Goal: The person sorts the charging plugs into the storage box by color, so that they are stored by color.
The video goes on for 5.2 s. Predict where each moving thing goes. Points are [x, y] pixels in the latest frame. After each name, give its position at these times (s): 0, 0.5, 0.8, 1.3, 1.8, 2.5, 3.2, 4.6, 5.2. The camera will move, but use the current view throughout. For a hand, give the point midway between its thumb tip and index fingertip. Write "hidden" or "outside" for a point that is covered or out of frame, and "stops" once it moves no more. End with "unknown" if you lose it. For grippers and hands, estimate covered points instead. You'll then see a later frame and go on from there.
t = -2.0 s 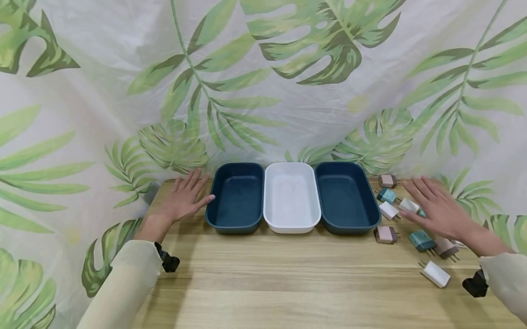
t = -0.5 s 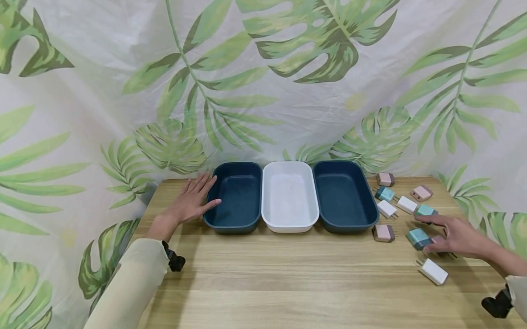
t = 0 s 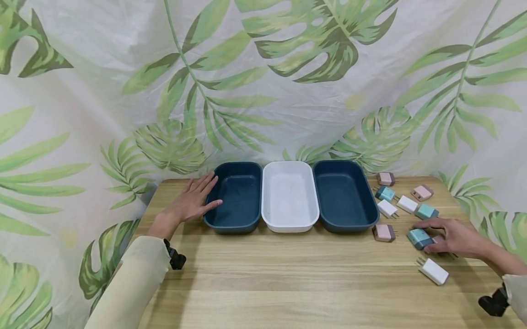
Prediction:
teal charging plug: [418, 239] [419, 238] [419, 238] [418, 235] [422, 230] [408, 216] [381, 206] [333, 200] [313, 199]
right hand: [406, 236] [406, 236] [405, 237] [404, 233] [408, 229] [395, 217] [368, 207] [320, 201] [301, 200]

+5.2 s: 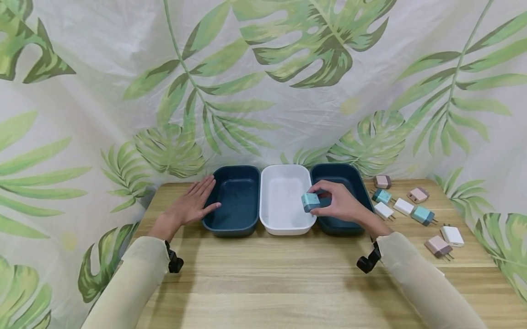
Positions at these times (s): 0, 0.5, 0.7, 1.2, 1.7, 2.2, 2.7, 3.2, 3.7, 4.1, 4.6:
teal charging plug: [310, 201] [296, 200] [290, 200] [276, 200] [264, 199] [255, 195] [247, 192] [245, 190] [242, 190] [240, 203] [240, 203]
right hand: [298, 202] [285, 202] [279, 202] [265, 202] [253, 201] [244, 196] [236, 193] [233, 191] stops

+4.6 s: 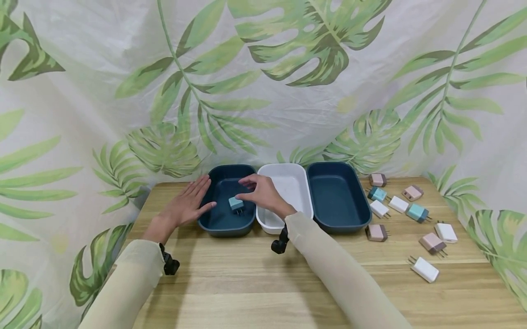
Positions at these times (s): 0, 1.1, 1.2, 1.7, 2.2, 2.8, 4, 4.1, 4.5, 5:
right hand: [228, 189] [241, 190] [243, 190] [252, 191] [265, 192] [286, 192] [323, 183] [327, 182] [340, 181] [352, 182]

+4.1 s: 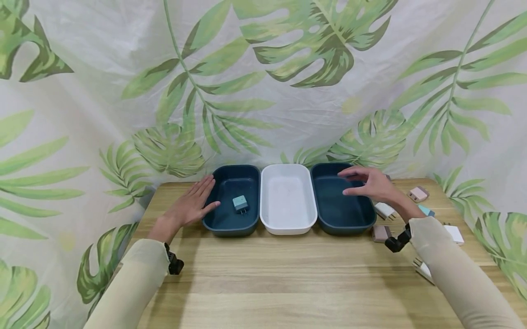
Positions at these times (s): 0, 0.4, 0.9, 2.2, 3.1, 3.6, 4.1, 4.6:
right hand: [331, 183] [344, 182] [357, 183] [368, 194] [371, 197] stops

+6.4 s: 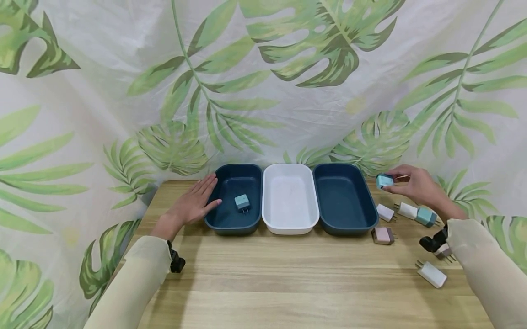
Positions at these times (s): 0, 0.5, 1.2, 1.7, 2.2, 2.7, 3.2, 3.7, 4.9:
teal charging plug: [385, 182] [374, 178] [359, 177] [343, 177] [329, 178] [314, 180] [305, 182] [294, 182] [272, 184]
right hand: [373, 182] [362, 178] [347, 176] [332, 176] [318, 176] [304, 179] [293, 182] [284, 183] [261, 184]

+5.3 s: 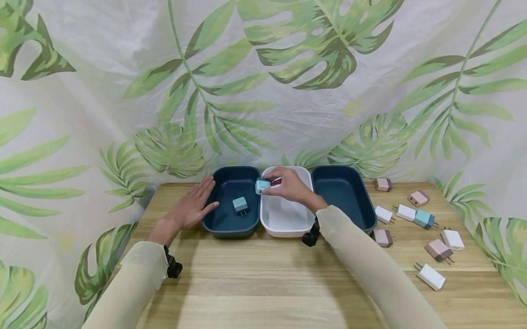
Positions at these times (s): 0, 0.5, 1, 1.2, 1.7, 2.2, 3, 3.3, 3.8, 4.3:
teal charging plug: [263, 186] [256, 185] [251, 185] [249, 185] [250, 187] [252, 193] stops
right hand: [252, 185] [246, 183] [241, 183] [239, 183] [240, 181] [242, 181] [241, 185] [241, 189] [247, 196] [254, 199]

